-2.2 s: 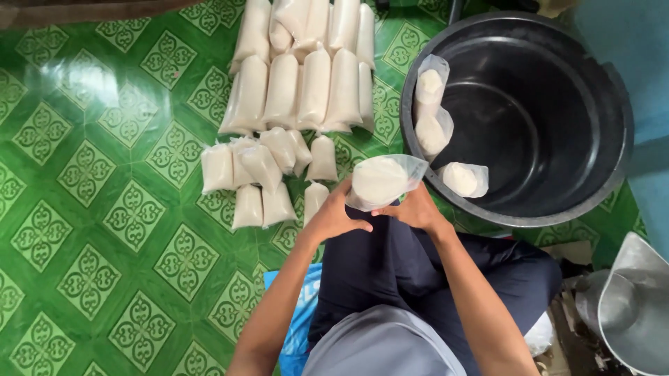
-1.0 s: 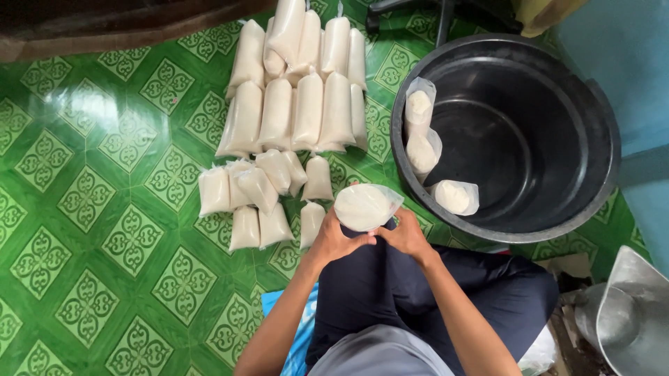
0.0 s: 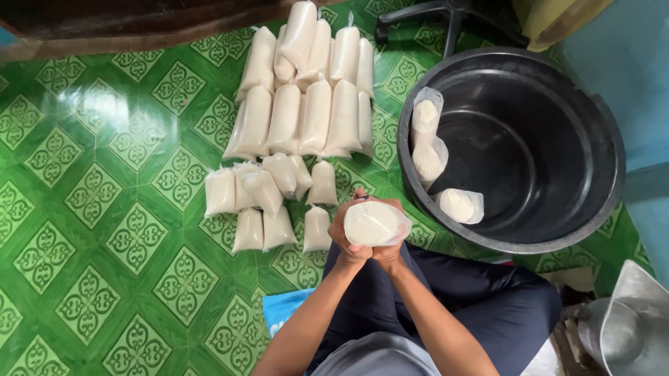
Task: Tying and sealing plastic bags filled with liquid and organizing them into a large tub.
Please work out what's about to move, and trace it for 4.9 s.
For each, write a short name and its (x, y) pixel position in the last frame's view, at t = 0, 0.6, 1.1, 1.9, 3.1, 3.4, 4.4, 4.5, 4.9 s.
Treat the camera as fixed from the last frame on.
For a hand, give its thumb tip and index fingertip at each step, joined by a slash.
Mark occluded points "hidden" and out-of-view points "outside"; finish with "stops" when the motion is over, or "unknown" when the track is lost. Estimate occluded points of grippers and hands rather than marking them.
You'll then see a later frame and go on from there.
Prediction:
clear plastic bag with white filling: (373, 223) (376, 219) (376, 212) (376, 211) (379, 270) (383, 294) (395, 328) (396, 323) (413, 298)
left hand: (354, 257)/(367, 200) (362, 253)/(362, 193) (381, 245)/(366, 189) (368, 198)/(367, 200) (400, 284)/(390, 250) (396, 313)/(390, 283) (388, 357)/(393, 316) (397, 351)/(393, 312) (418, 329)/(414, 282)
right hand: (407, 229)/(384, 200) (416, 238)/(380, 198) (413, 231)/(387, 179) (358, 222)/(367, 168) (377, 259)/(389, 191) (380, 261)/(411, 253) (418, 295)/(448, 299) (423, 290)/(445, 294) (385, 334)/(405, 231)

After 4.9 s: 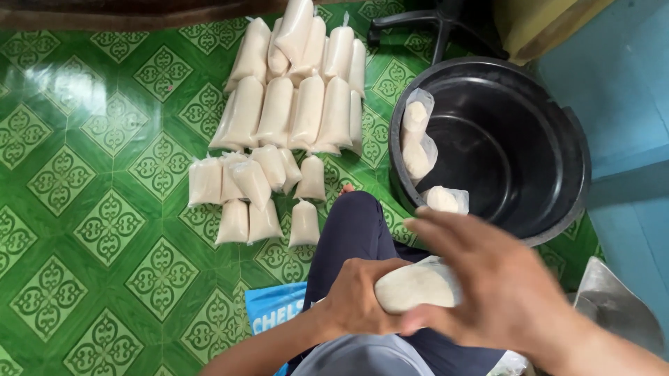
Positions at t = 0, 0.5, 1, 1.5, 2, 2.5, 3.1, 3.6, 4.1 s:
clear plastic bag with white filling: (415, 288) (414, 311) (400, 278) (379, 225) (375, 211) (383, 199) (378, 198) (372, 205) (370, 205)
left hand: (420, 317)/(415, 273) (417, 333)/(411, 294) (405, 298)/(394, 258) (395, 239)/(375, 212) (378, 209)/(372, 181) (367, 178)/(379, 178) (362, 185)/(366, 186) (354, 181)/(359, 186) (350, 184)/(354, 190)
right hand: (394, 319)/(415, 222) (400, 270)/(435, 271) (398, 239)/(415, 228) (404, 231)/(409, 211) (401, 194)/(406, 199) (403, 186)/(412, 189) (396, 194)/(411, 192) (388, 201)/(398, 196) (390, 198)/(397, 194)

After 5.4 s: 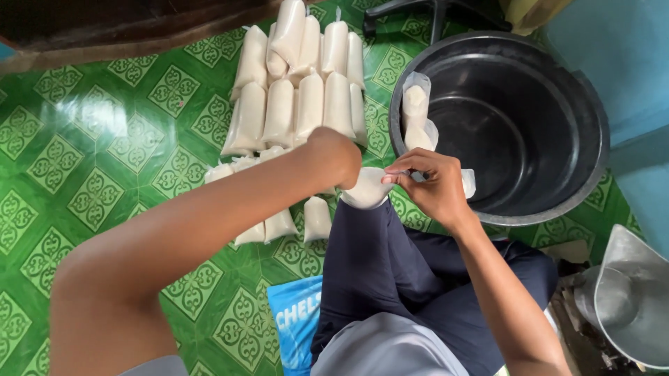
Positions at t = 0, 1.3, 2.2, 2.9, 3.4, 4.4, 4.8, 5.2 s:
clear plastic bag with white filling: (367, 188) (373, 194) (368, 194) (374, 200) (376, 198) (363, 201) (365, 201) (370, 203)
left hand: (341, 185)/(337, 170) (347, 181)/(358, 170) (357, 174)/(361, 166) (367, 184)/(365, 179) (375, 188)/(364, 177) (362, 179)/(356, 180) (365, 176)/(356, 182) (373, 184)/(361, 188)
right hand: (384, 176)/(387, 172) (387, 191)/(389, 176) (383, 191)/(392, 177) (384, 189)/(393, 191) (386, 174)/(394, 168) (371, 188)/(398, 186) stops

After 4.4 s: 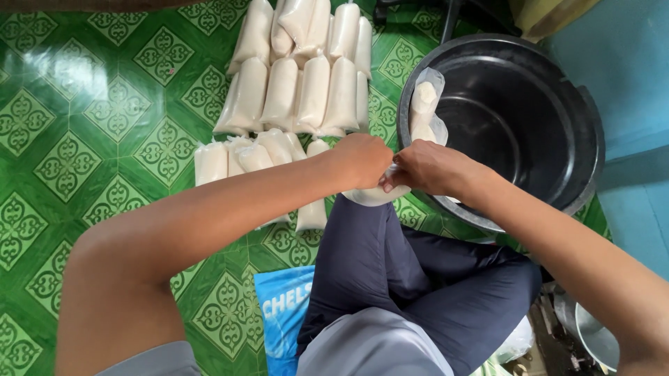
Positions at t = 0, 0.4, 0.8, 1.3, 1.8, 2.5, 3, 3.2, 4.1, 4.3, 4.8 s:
clear plastic bag with white filling: (374, 193) (376, 194) (380, 197) (385, 198) (381, 197) (383, 193) (383, 202) stops
left hand: (374, 170)/(368, 171) (377, 168)/(368, 173) (383, 177)/(370, 179) (361, 182)/(365, 190) (370, 176)/(363, 184) (376, 175)/(368, 178) (364, 181)/(362, 193) (363, 180)/(359, 189) (366, 179)/(359, 199) (365, 181)/(357, 203) (354, 194)/(359, 213)
right hand: (385, 182)/(413, 182) (383, 184)/(413, 183) (384, 185)/(410, 186) (404, 174)/(412, 186) (405, 177)/(408, 188) (409, 175)/(417, 184) (407, 180)/(408, 189) (400, 180)/(410, 195) (413, 186)/(413, 192) (413, 192)/(417, 197) (403, 199)/(415, 203)

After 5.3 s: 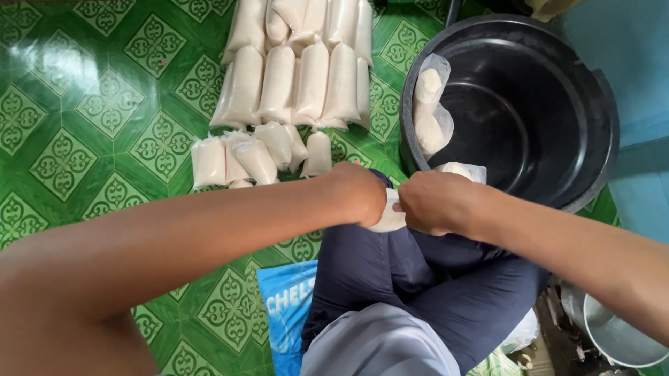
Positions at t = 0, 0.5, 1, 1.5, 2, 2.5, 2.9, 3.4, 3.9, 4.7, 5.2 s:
clear plastic bag with white filling: (389, 214) (390, 240) (389, 247) (390, 244) (397, 225) (472, 229) (487, 237) (514, 252) (424, 181) (394, 244) (387, 150)
left hand: (357, 213)/(361, 202) (385, 237)/(368, 249) (384, 235)/(371, 265) (384, 243)/(374, 249) (391, 221)/(382, 233) (488, 206)/(472, 205) (536, 255)/(519, 243) (456, 171)/(447, 170) (397, 150)/(383, 157) (374, 235)/(354, 225) (414, 129)/(404, 130)
right hand: (412, 208)/(427, 220) (408, 237)/(426, 253) (407, 239)/(422, 265) (403, 243)/(417, 257) (415, 230)/(411, 240) (460, 224)/(468, 226) (483, 210)/(473, 195) (481, 151)/(477, 150) (475, 149)/(465, 142) (421, 237)/(437, 241) (427, 156)/(423, 152)

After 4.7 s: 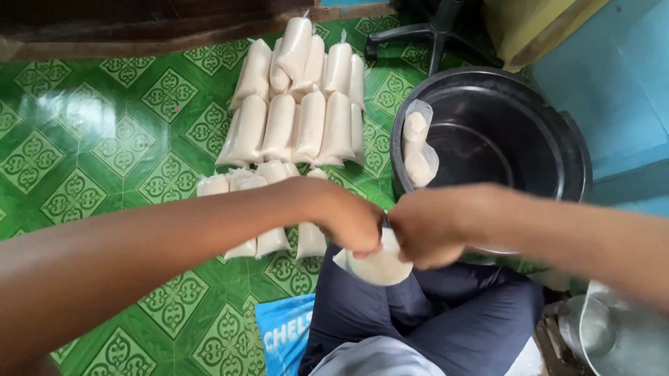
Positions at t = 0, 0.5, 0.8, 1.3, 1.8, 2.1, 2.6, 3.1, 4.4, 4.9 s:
clear plastic bag with white filling: (378, 261) (371, 178) (448, 179) (449, 282) (371, 199) (370, 234) (371, 212) (365, 217) stops
left hand: (360, 253)/(342, 244) (394, 160)/(386, 162) (449, 166)/(421, 168) (399, 241)/(374, 243) (363, 193)/(342, 215) (365, 213)/(358, 222) (359, 195)/(360, 218) (361, 205)/(365, 212) (360, 199)/(370, 188) (372, 202)/(370, 199)
right hand: (403, 254)/(418, 258) (405, 182)/(402, 179) (412, 198)/(423, 191) (411, 212)/(412, 211) (398, 208)/(413, 218) (392, 214)/(398, 232) (390, 195)/(387, 214) (388, 219)/(373, 216) (382, 202)/(378, 181) (374, 200)/(375, 197)

